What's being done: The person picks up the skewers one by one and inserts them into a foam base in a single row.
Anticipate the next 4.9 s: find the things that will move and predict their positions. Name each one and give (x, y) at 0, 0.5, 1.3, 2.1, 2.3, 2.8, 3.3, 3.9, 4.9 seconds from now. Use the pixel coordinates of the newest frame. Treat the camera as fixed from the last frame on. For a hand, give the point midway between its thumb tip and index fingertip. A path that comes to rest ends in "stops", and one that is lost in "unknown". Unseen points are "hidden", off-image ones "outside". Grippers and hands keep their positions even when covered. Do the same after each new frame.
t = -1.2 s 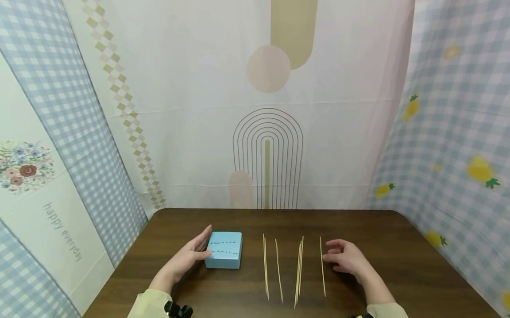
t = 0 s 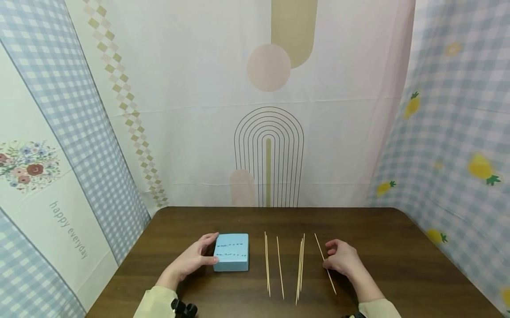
thin bamboo skewer: (325, 263) (329, 262) (313, 250) (285, 228) (276, 226) (256, 223) (241, 219) (224, 223) (219, 227)
right hand: (327, 255) (330, 251) (312, 237) (285, 222) (277, 221) (258, 218) (241, 219) (224, 223) (220, 226)

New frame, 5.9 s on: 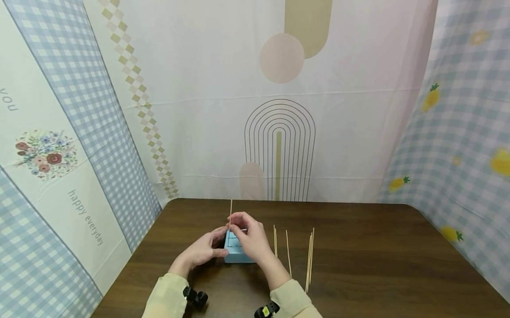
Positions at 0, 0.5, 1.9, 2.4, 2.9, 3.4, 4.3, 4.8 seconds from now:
right hand: (231, 222) (230, 225) (229, 233) (230, 231) (243, 230) (268, 234) (312, 239) (314, 241)

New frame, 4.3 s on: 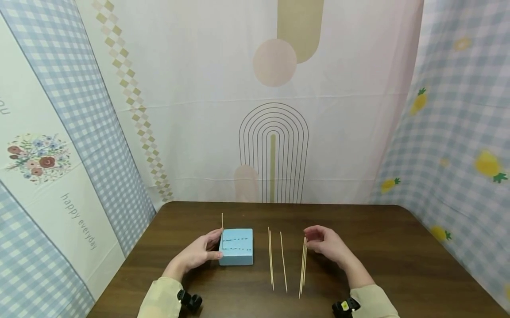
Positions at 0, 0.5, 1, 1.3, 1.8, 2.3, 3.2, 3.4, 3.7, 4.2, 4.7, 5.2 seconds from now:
thin bamboo skewer: (306, 258) (306, 258) (306, 260) (306, 259) (309, 260) (312, 260) (319, 259) (319, 259) (322, 256) (323, 249) (303, 234) (287, 222)
right hand: (306, 239) (308, 241) (306, 243) (306, 243) (308, 244) (310, 243) (320, 244) (321, 243) (322, 243) (320, 240) (302, 225) (286, 219)

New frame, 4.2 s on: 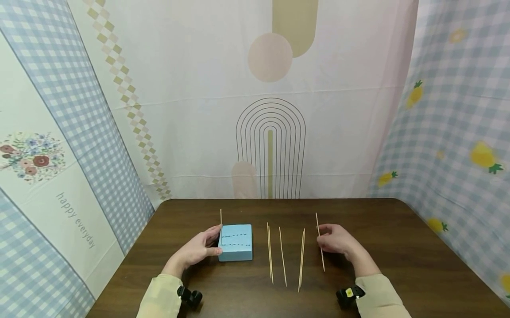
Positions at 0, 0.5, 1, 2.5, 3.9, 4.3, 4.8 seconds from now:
thin bamboo skewer: (320, 242) (300, 227) (283, 216) (232, 219) (227, 224) stops
right hand: (319, 234) (301, 220) (284, 214) (232, 219) (227, 227) stops

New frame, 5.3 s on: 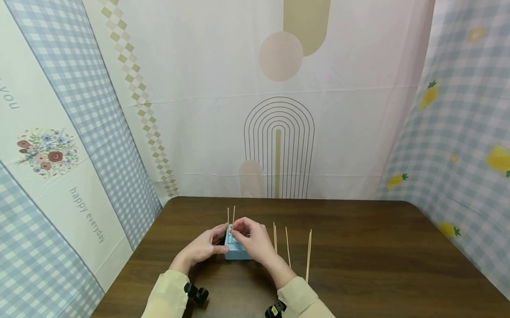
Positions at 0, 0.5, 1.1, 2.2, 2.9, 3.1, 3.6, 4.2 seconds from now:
right hand: (233, 230) (232, 231) (233, 231) (246, 225) (292, 224) (301, 226) (314, 235) (314, 242)

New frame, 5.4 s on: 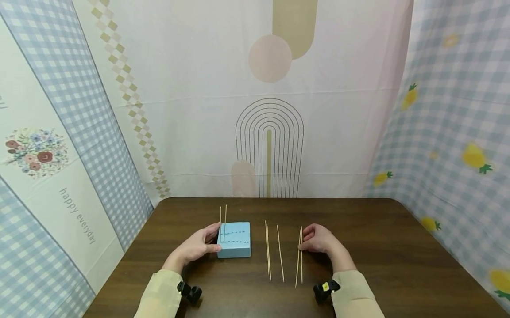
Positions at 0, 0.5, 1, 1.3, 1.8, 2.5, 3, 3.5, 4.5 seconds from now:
thin bamboo skewer: (302, 254) (304, 255) (308, 254) (309, 254) (313, 251) (302, 237) (277, 226) (265, 212) (238, 220)
right hand: (304, 241) (305, 241) (307, 241) (309, 241) (311, 237) (301, 223) (280, 215) (266, 211) (242, 210)

